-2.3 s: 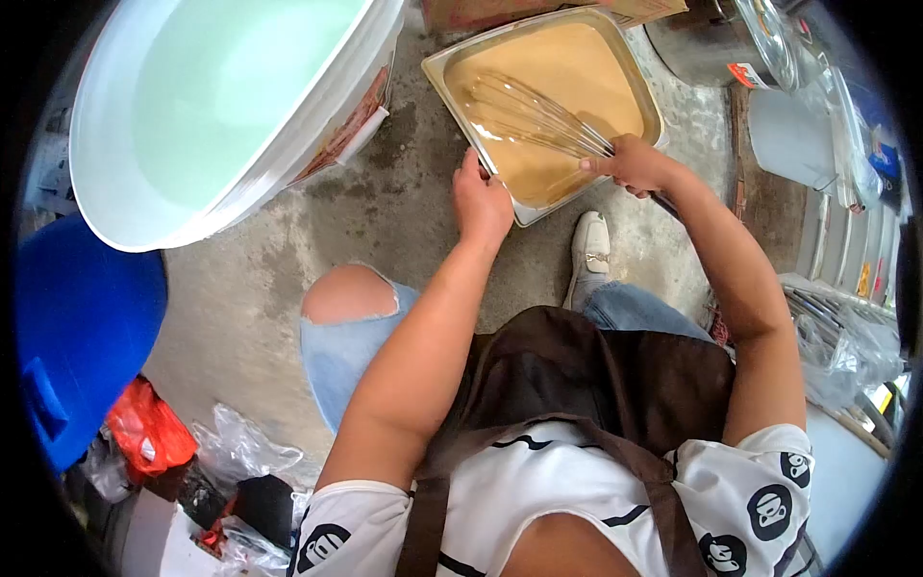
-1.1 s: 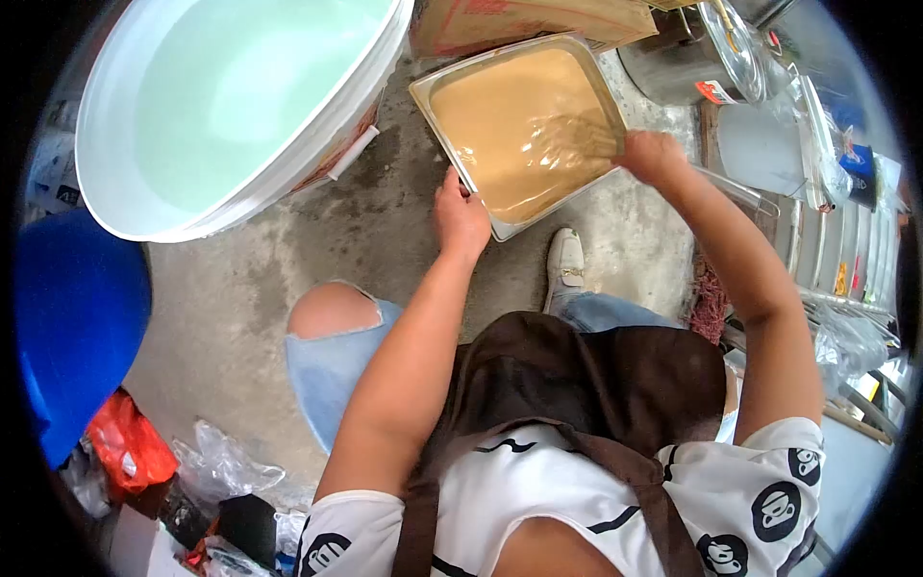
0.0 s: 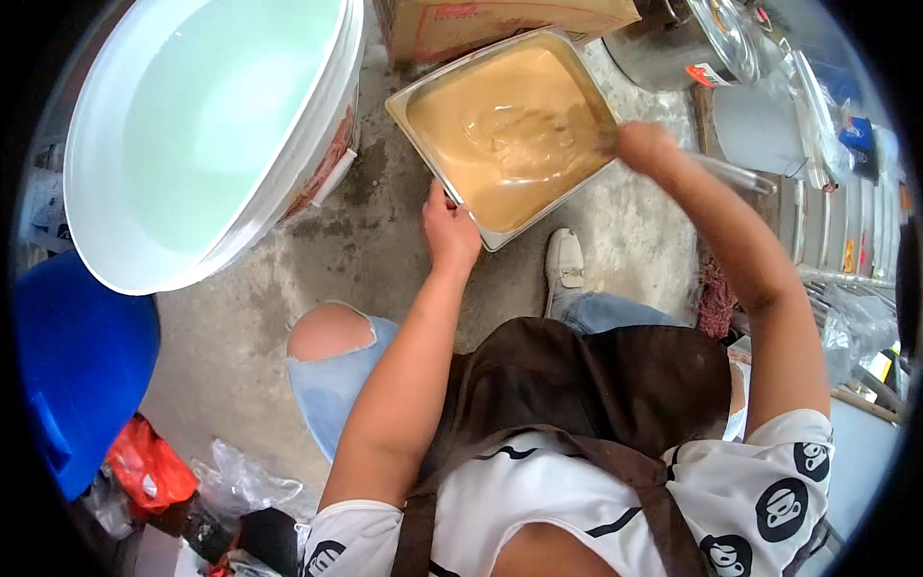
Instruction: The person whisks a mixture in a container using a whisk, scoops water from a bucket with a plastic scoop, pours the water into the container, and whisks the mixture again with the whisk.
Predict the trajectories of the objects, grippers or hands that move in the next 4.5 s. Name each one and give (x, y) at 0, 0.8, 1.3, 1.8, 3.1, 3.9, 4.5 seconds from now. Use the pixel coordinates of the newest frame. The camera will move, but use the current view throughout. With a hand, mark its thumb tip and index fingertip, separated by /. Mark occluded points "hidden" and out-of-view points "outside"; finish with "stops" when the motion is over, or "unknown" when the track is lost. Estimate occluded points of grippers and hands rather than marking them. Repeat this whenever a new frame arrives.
large metal wire whisk: (611, 143) (608, 129) (565, 145) (576, 170) (613, 146) (605, 131) (573, 142)
left hand: (463, 209)/(450, 185) (464, 210)/(442, 181) (463, 208)/(437, 182) (466, 208)/(440, 181) (507, 151)/(528, 177) (658, 540)/(654, 447) (468, 195)/(465, 197)
right hand: (601, 154)/(615, 148) (600, 143)/(610, 145) (572, 155)/(577, 158) (582, 170)/(593, 164) (600, 159)/(621, 153) (594, 143)/(616, 140) (556, 159)/(580, 152)

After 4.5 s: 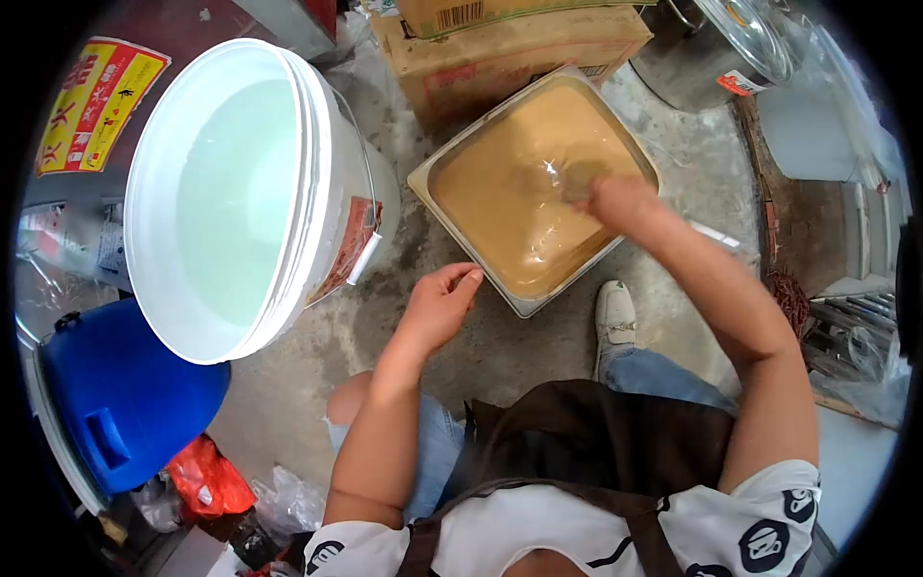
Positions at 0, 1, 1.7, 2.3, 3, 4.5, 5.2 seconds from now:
large metal wire whisk: (600, 195) (644, 170) (649, 180) (589, 224) (635, 161) (556, 206) (628, 172)
left hand: (480, 274)/(484, 271) (460, 271)/(443, 253) (465, 267)/(445, 247) (464, 263)/(445, 242) (471, 261)/(454, 242) (476, 269)/(469, 250) (476, 275)/(468, 256)
right hand: (583, 216)/(610, 204) (622, 199)/(647, 190) (630, 200)/(650, 190) (583, 228)/(606, 212) (633, 179)/(654, 164) (559, 229)/(593, 232) (623, 193)/(652, 185)

